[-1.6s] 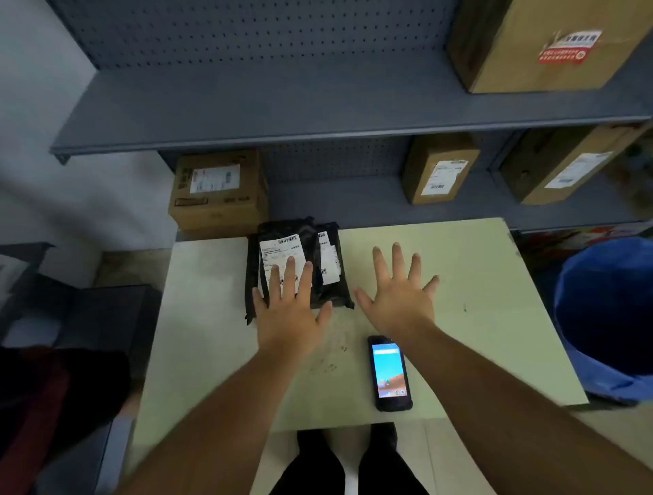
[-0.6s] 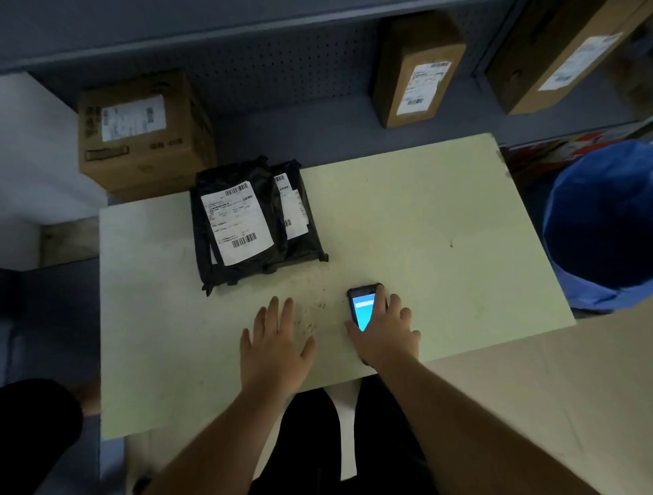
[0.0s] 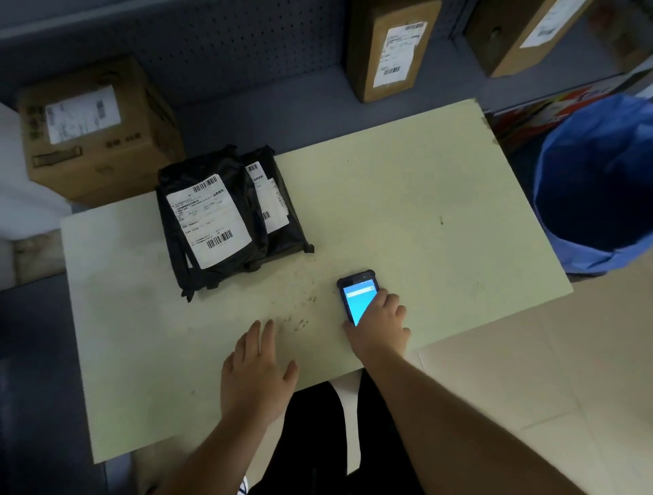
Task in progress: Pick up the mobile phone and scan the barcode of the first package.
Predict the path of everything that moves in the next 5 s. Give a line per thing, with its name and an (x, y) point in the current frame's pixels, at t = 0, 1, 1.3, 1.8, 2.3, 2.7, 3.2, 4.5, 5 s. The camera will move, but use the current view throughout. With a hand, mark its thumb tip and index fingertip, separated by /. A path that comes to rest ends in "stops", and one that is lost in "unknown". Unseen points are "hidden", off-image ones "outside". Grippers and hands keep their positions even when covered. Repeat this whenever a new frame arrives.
black mobile phone: (364, 306) (338, 261) (315, 241) (302, 235) (314, 225) (332, 220) (334, 219) (294, 240) (324, 228)
black package with white label: (213, 216) (213, 216) (213, 216) (211, 214) (219, 210) (226, 206) (239, 195) (180, 158) (213, 167)
left hand: (294, 354)/(268, 316) (240, 285)/(208, 260) (208, 244)/(172, 233) (224, 205)/(180, 225) (245, 208)/(191, 216) (238, 204)/(187, 209) (229, 193)/(224, 194) (179, 166)/(153, 161) (212, 172)/(194, 171)
right hand: (347, 321)/(382, 294) (325, 286)/(351, 254) (307, 266)/(328, 233) (299, 258)/(319, 224) (306, 249)/(326, 213) (324, 245)/(343, 209) (328, 248)/(348, 213) (285, 272)/(317, 230) (313, 260)/(343, 219)

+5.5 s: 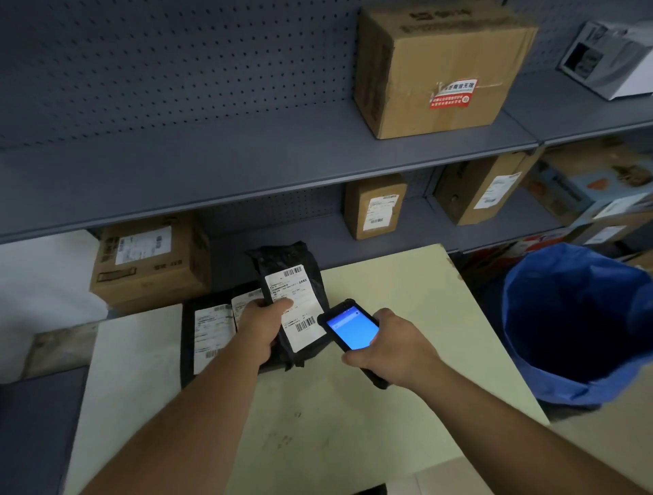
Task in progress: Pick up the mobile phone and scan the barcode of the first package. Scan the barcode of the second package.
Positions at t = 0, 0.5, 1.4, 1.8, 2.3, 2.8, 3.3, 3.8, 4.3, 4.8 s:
black mobile phone: (359, 337) (394, 326) (423, 323) (422, 326) (368, 322) (301, 337) (266, 348) (266, 353) (276, 358) (281, 356)
black package with white label: (292, 302) (340, 303) (375, 300) (376, 296) stops
left hand: (290, 303)/(288, 302) (340, 301)/(337, 302) (372, 293)/(368, 301) (374, 290)/(367, 295) (325, 301)/(316, 307) (248, 316)/(241, 316) (199, 338)/(190, 337) (227, 333)/(192, 346) (237, 333)/(199, 341) (220, 335)/(203, 350)
right hand: (347, 359)/(370, 333) (380, 343)/(401, 323) (412, 336)/(431, 320) (409, 338)/(428, 320) (357, 336)/(376, 318) (288, 354)/(310, 330) (253, 366)/(277, 339) (252, 369)/(276, 342) (263, 373)/(286, 348) (269, 372)/(292, 344)

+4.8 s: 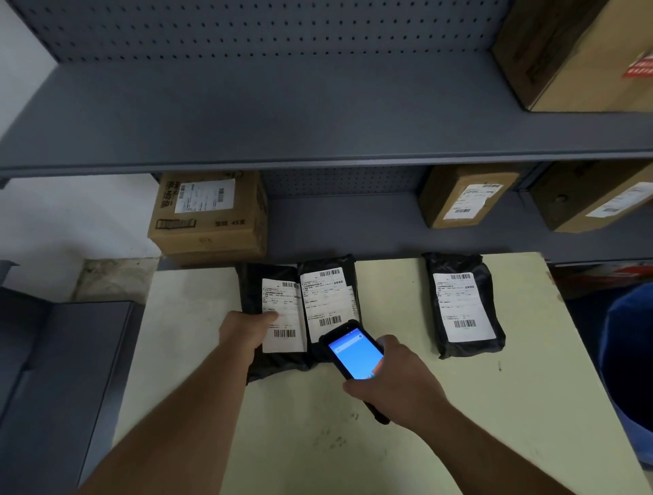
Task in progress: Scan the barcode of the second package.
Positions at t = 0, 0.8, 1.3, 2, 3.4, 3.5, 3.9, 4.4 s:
black mobile phone: (362, 364) (355, 374) (373, 372) (374, 373) (474, 357) (480, 358) (492, 360) (498, 354)
black package with white label: (276, 318) (266, 287) (292, 275) (292, 277) (395, 301) (399, 303) (410, 304) (421, 300)
left hand: (281, 315)/(259, 325) (271, 287)/(246, 281) (297, 280)/(267, 267) (296, 280)/(266, 267) (402, 295)/(387, 298) (409, 296)/(389, 296) (423, 296)/(393, 305) (421, 294)/(408, 303)
right hand: (349, 382)/(373, 350) (338, 399)/(367, 367) (348, 391)/(385, 370) (350, 392)/(386, 370) (458, 368)/(485, 361) (465, 370)/(490, 361) (477, 370)/(500, 360) (484, 364)/(506, 354)

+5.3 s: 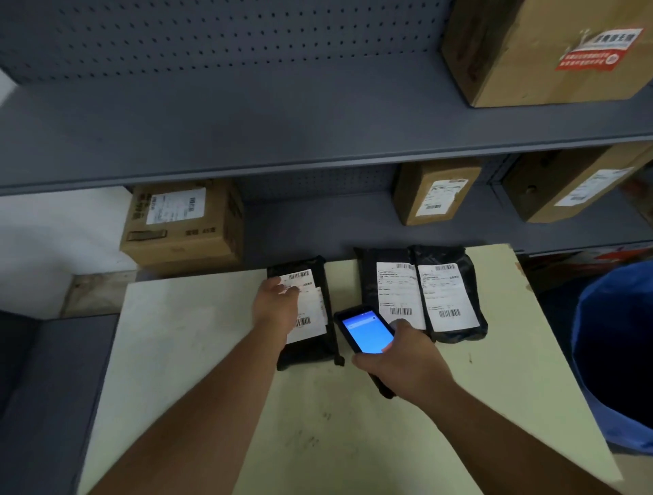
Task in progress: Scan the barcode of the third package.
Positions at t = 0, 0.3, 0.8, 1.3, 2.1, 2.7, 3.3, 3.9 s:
black mobile phone: (373, 344) (352, 345) (351, 346) (371, 345) (389, 347) (337, 366) (287, 391) (288, 391)
black package with white label: (304, 311) (304, 311) (297, 309) (305, 307) (313, 309) (267, 303) (235, 309) (232, 312)
left hand: (290, 287)/(280, 278) (271, 304)/(249, 301) (308, 294)/(281, 310) (323, 295)/(290, 306) (317, 302)/(301, 305) (269, 304)/(264, 296) (237, 312)/(231, 299) (236, 314)/(229, 300)
right hand: (358, 358)/(384, 345) (338, 361)/(364, 342) (335, 364)/(360, 348) (357, 361)/(379, 345) (377, 363)/(399, 350) (320, 386)/(349, 364) (267, 418)/(300, 387) (269, 416)/(304, 385)

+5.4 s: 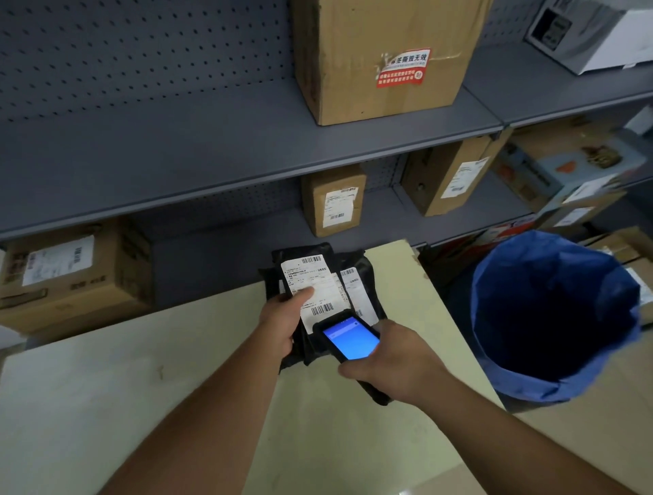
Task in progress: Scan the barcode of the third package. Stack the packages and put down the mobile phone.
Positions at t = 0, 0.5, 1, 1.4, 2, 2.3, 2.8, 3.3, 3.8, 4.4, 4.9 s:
black mobile phone: (360, 351) (380, 347) (346, 348) (286, 367) (222, 404) (235, 432) (267, 468) (277, 474) (278, 472) (277, 472) (278, 480)
left hand: (313, 291)/(310, 293) (320, 284)/(315, 293) (283, 285)/(260, 289) (219, 310)/(200, 311) (158, 383)/(139, 375) (171, 414)/(151, 398) (207, 456)/(186, 437) (217, 470)/(197, 449) (210, 475)/(194, 452) (197, 490)/(186, 457) (192, 483)/(181, 447)
right hand: (343, 370)/(366, 344) (363, 365)/(386, 342) (331, 367)/(355, 343) (274, 385)/(305, 361) (206, 423)/(245, 391) (216, 451)/(254, 419) (251, 481)/(286, 457) (260, 487)/(295, 461) (260, 484)/(299, 454) (257, 483)/(300, 448) (245, 464)/(287, 419)

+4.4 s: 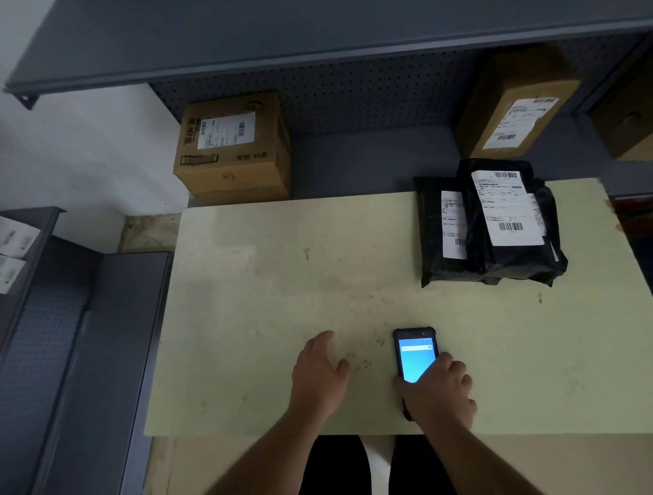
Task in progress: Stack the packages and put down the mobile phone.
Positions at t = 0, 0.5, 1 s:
left hand: (342, 359)/(328, 331) (344, 351)/(330, 320) (354, 316)/(336, 281)
right hand: (396, 373)/(440, 358) (398, 352)/(439, 327) (390, 298)/(434, 267)

